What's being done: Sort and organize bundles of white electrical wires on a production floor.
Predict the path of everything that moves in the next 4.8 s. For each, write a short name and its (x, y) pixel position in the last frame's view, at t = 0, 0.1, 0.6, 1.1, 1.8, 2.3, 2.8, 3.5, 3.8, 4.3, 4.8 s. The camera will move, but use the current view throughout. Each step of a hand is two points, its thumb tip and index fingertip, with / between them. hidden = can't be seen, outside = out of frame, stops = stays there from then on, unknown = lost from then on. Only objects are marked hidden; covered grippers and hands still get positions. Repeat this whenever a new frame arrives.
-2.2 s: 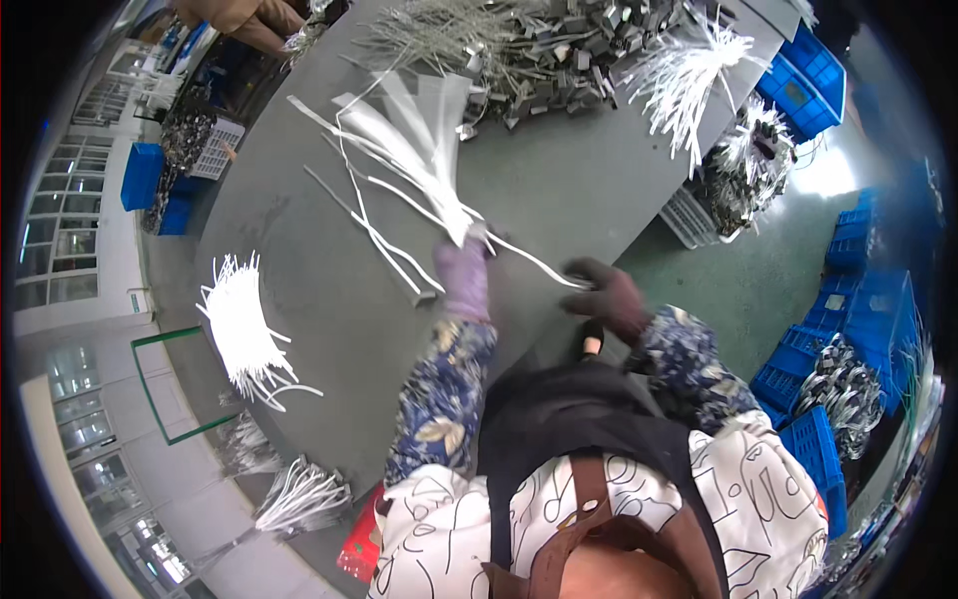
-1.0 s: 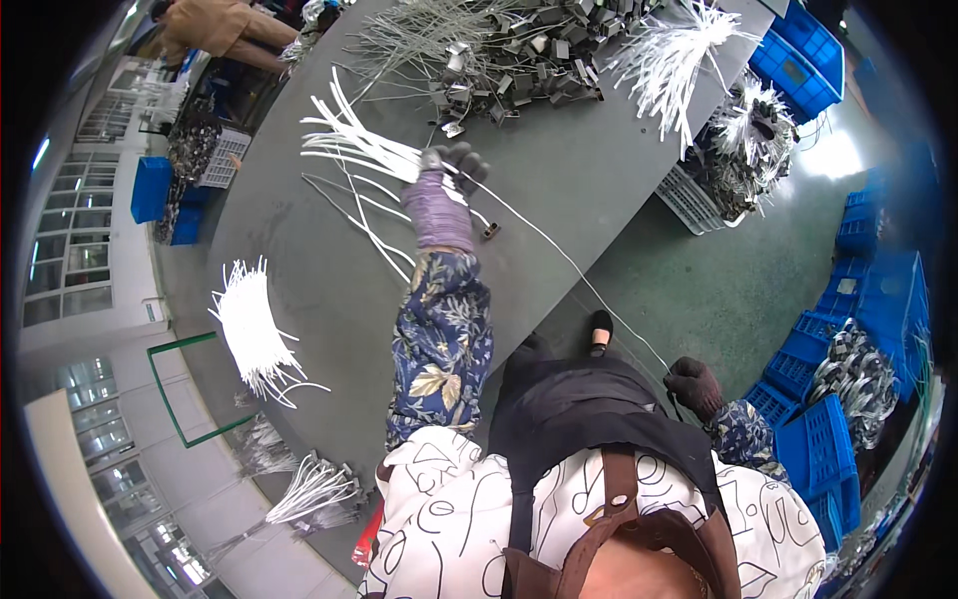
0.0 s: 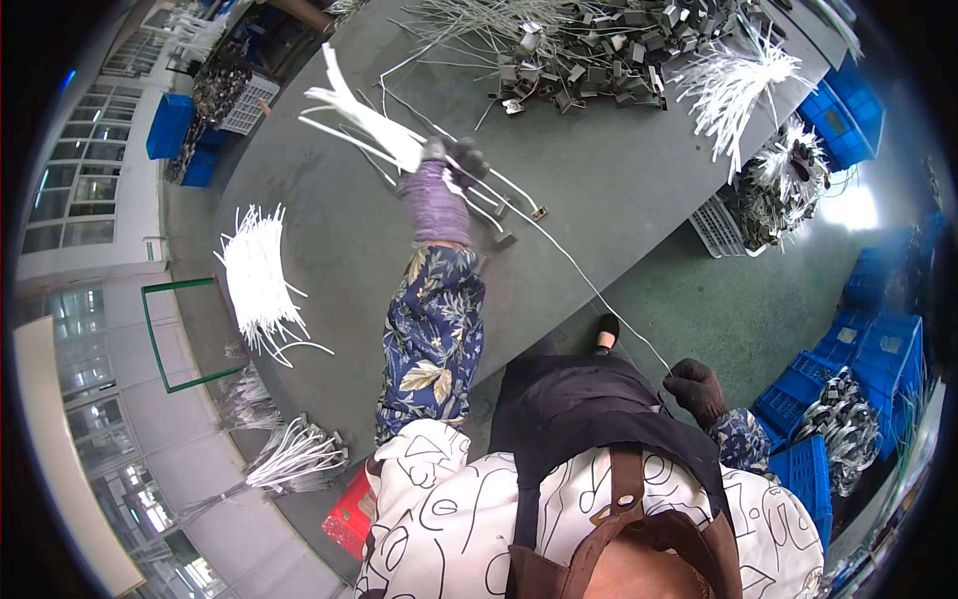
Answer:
bunch of white sleeves: (382, 132) (448, 144) (474, 152) (447, 167) (429, 117) (591, 181) (422, 150) (425, 152) (419, 169) (508, 158) (428, 133)
wire with metal end block: (560, 250) (567, 267) (480, 189) hidden hidden hidden hidden hidden hidden hidden hidden
wire with metal end block: hidden hidden hidden (569, 96) (592, 262) (616, 271) (432, 184) hidden hidden hidden hidden
wire with metal end block: hidden hidden hidden hidden hidden hidden hidden (531, 74) (548, 77) (586, 260) (573, 275)
left hand: (434, 140)/(444, 142) (503, 183)/(509, 186) (503, 193)/(504, 198) (486, 188)/(500, 189) (474, 127)/(495, 129) (594, 235)/(601, 237) (442, 192)/(447, 201) (476, 181)/(494, 185) (468, 191)/(475, 196) (540, 191)/(557, 196) (484, 159)/(499, 165)
right hand: (671, 382)/(673, 384) (657, 377)/(659, 378) (557, 265)/(562, 226) (586, 155)/(586, 163) (677, 393)/(678, 397) (663, 368)/(664, 374) (533, 237)/(539, 205) (531, 139)/(548, 120) (556, 146)/(557, 141) (664, 383)/(667, 383) (680, 383)/(680, 389)

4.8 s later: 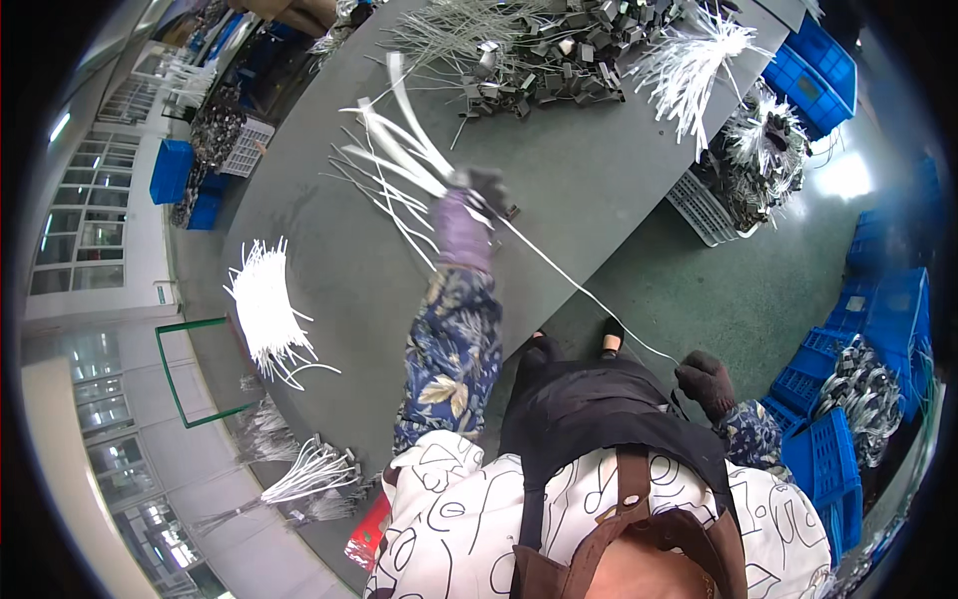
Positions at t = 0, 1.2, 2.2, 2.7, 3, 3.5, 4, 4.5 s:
bunch of white sleeves: (412, 153) (402, 182) (412, 160) (417, 160) (390, 178) (372, 186) (397, 197) (480, 163)
wire with metal end block: hidden (477, 107) (564, 263) (541, 262) (522, 245) hidden hidden hidden
wire with metal end block: hidden hidden hidden hidden hidden hidden (511, 104) (590, 251)
left hand: (464, 171)/(479, 175) (451, 184)/(466, 187) (454, 166)/(475, 164) (463, 179)/(479, 181) (445, 184)/(468, 187) (410, 208)/(427, 211) (438, 192)/(456, 190) (525, 184)/(535, 187)
right hand: (682, 370)/(684, 376) (539, 164)/(541, 161) (681, 382)/(680, 388) (673, 383)/(673, 387) (667, 349)/(668, 353) (502, 159)/(515, 111) (558, 148)/(553, 145) (684, 379)/(688, 372)

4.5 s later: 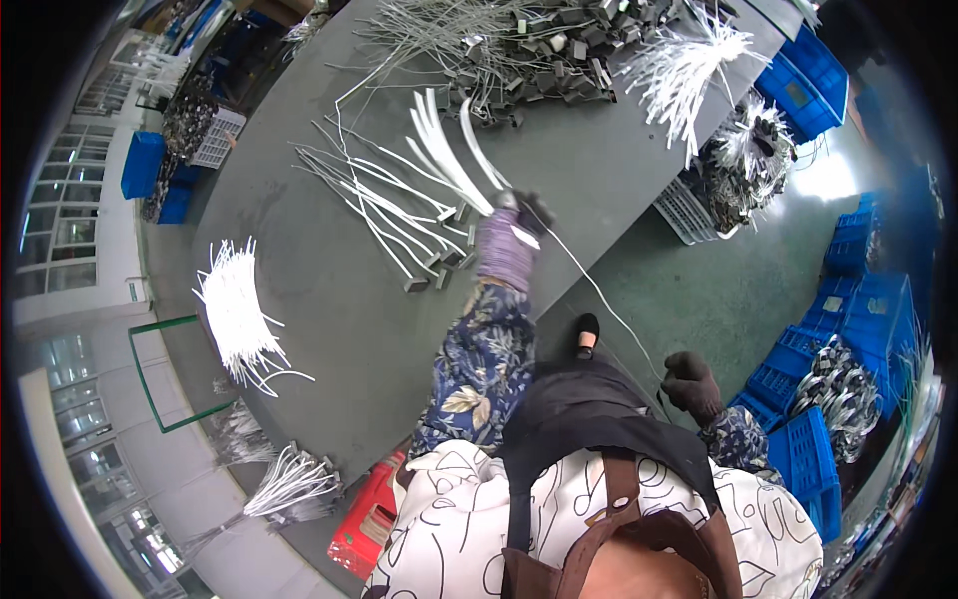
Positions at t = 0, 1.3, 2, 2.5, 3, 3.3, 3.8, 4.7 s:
bunch of white sleeves: (457, 168) (556, 211) (346, 186) (474, 184) (366, 180) (349, 183) (335, 200) (455, 175)
wire with metal end block: (572, 261) (561, 244) hidden hidden hidden hidden hidden hidden
wire with metal end block: hidden hidden hidden (516, 170) (549, 294) (542, 298) (482, 258) (365, 214)
left hand: (505, 190)/(515, 194) (577, 264)/(585, 270) (395, 217)/(409, 233) (526, 217)/(537, 222) (433, 178)/(447, 169) (416, 181)/(427, 175) (406, 193)/(425, 198) (493, 201)/(500, 205)
right hand: (665, 387)/(669, 380) (633, 359)/(639, 361) (503, 167)/(515, 119) (581, 271)/(580, 273) (657, 399)/(662, 406) (659, 399)/(662, 402) (616, 328)/(617, 335) (560, 193)/(562, 200)

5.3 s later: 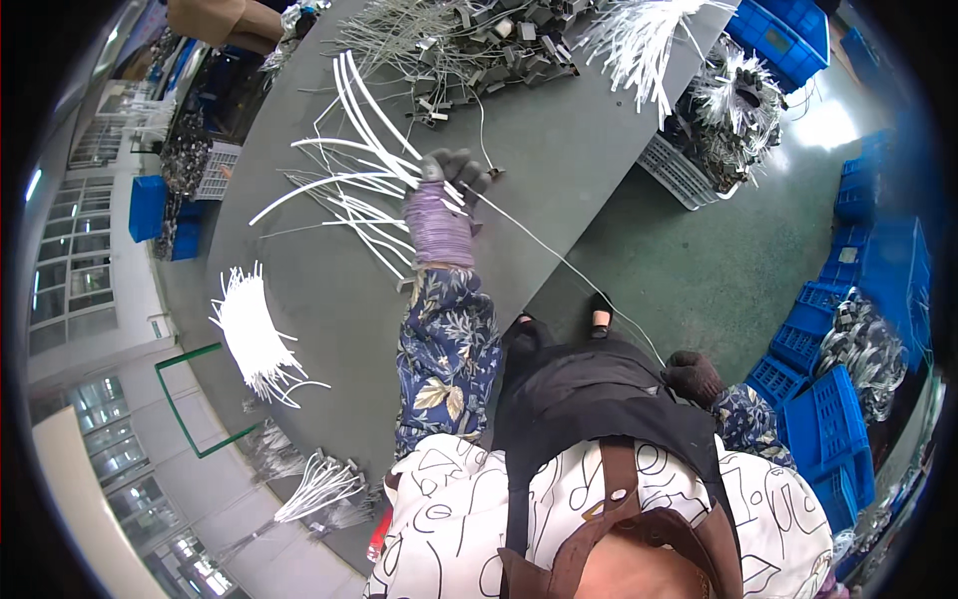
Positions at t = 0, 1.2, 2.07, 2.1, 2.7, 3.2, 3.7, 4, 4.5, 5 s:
bunch of white sleeves: (374, 150) (354, 183) (438, 197) (431, 192) (300, 198) (335, 222) (305, 234) (344, 203) (356, 224) (384, 208)
wire with metal end block: (551, 252) (400, 223) hidden hidden hidden hidden hidden hidden hidden hidden
wire with metal end block: hidden hidden (544, 259) (536, 254) (512, 268) (493, 299) (484, 301) (483, 297) (434, 244) (376, 236)
left hand: (430, 161)/(443, 157) (389, 212)/(397, 219) (482, 207)/(498, 214) (470, 201)/(486, 205) (354, 182)/(369, 179) (382, 224)/(395, 217) (344, 231)/(360, 221) (391, 212)/(403, 213) (411, 220)/(428, 222) (415, 235)/(426, 242)
right hand: (669, 374)/(670, 378) (504, 235)/(503, 207) (654, 354)/(655, 347) (663, 354)/(663, 349) (677, 354)/(675, 351) (670, 343)/(669, 342) (667, 340)/(667, 340) (666, 336)/(664, 336) (573, 313)/(579, 319) (481, 265)/(482, 236)

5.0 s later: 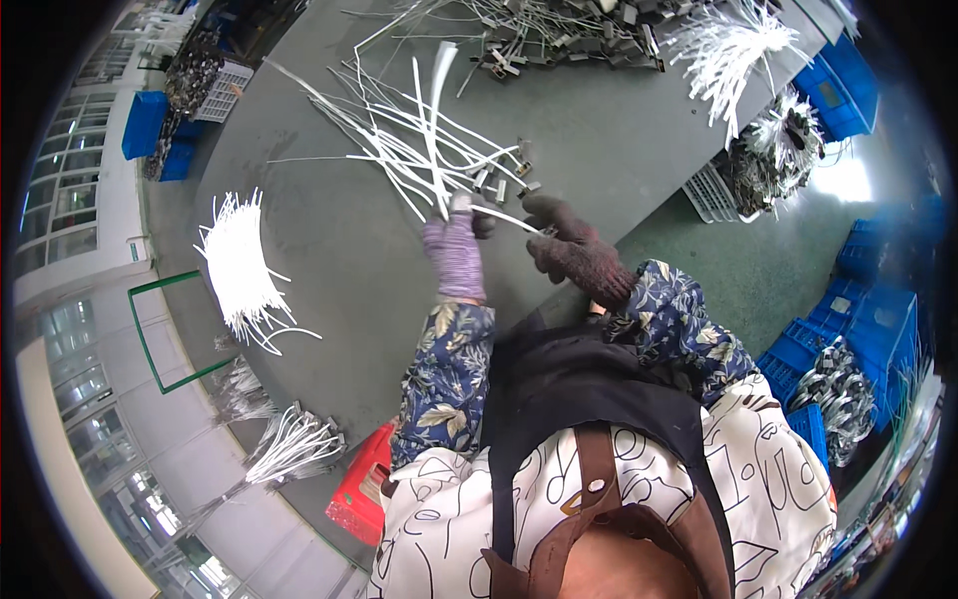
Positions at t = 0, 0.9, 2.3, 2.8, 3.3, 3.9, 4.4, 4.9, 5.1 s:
bunch of white sleeves: (433, 153) (439, 140) (586, 148) (505, 81) (419, 61) (394, 132) (427, 140) (558, 111) (582, 121)
wire with metal end block: (419, 183) (404, 164) hidden hidden hidden hidden hidden hidden hidden
wire with metal end block: hidden hidden (636, 183) (598, 184) (615, 227) (516, 184) hidden hidden hidden
wire with metal end block: hidden hidden hidden hidden hidden hidden (539, 52) (571, 126) (605, 141)
left hand: (463, 190)/(471, 200) (454, 182)/(451, 187) (624, 183)/(640, 195) (538, 107)/(553, 114) (468, 66)/(484, 65) (502, 161)/(511, 173) (439, 156)/(454, 161) (563, 139)/(584, 149) (584, 147)/(602, 164)
right hand: (540, 239)/(537, 207) (478, 258)/(476, 251) (693, 354)/(696, 348) (685, 373)/(687, 369) (697, 384)/(694, 389) (645, 302)/(639, 288) (551, 148)/(568, 144) (588, 252)/(588, 253) (642, 336)/(635, 309)

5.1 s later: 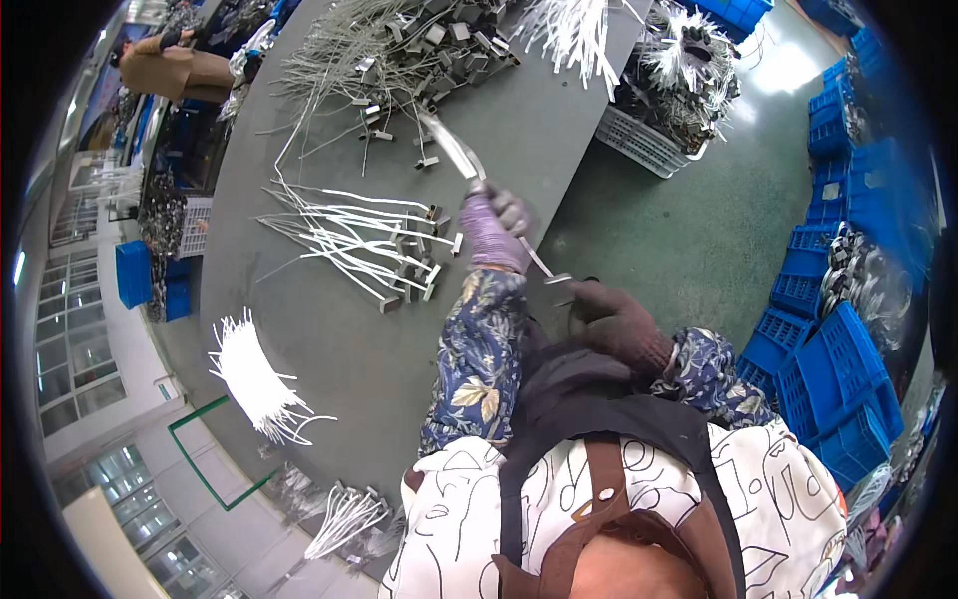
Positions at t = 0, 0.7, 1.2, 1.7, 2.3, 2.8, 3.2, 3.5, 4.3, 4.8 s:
bunch of white sleeves: (457, 153) (436, 180) (302, 179) (415, 174) (341, 205) (375, 178) (412, 169) (314, 182) hidden hidden
wire with metal end block: (472, 162) (516, 229) (507, 245) (506, 232) (366, 229) hidden hidden hidden hidden hidden
wire with metal end block: hidden hidden hidden hidden hidden (404, 135) (500, 228) (496, 250) (403, 223) hidden
left hand: (471, 173)/(490, 181) (462, 192)/(482, 190) (351, 174)/(358, 169) (472, 206)/(490, 206) (388, 246)/(391, 249) (419, 210)/(426, 203) (451, 189)/(459, 185) (352, 187)/(358, 179) (445, 233)/(456, 237) (322, 343)/(319, 346)
right hand: (577, 320)/(561, 297) (635, 343)/(630, 341) (661, 347)/(662, 351) (639, 342)/(639, 342) (455, 268)/(451, 231) (457, 235)/(450, 216) (652, 320)/(649, 325) (665, 332)/(666, 336) (530, 273)/(528, 269) (433, 135)/(447, 118)

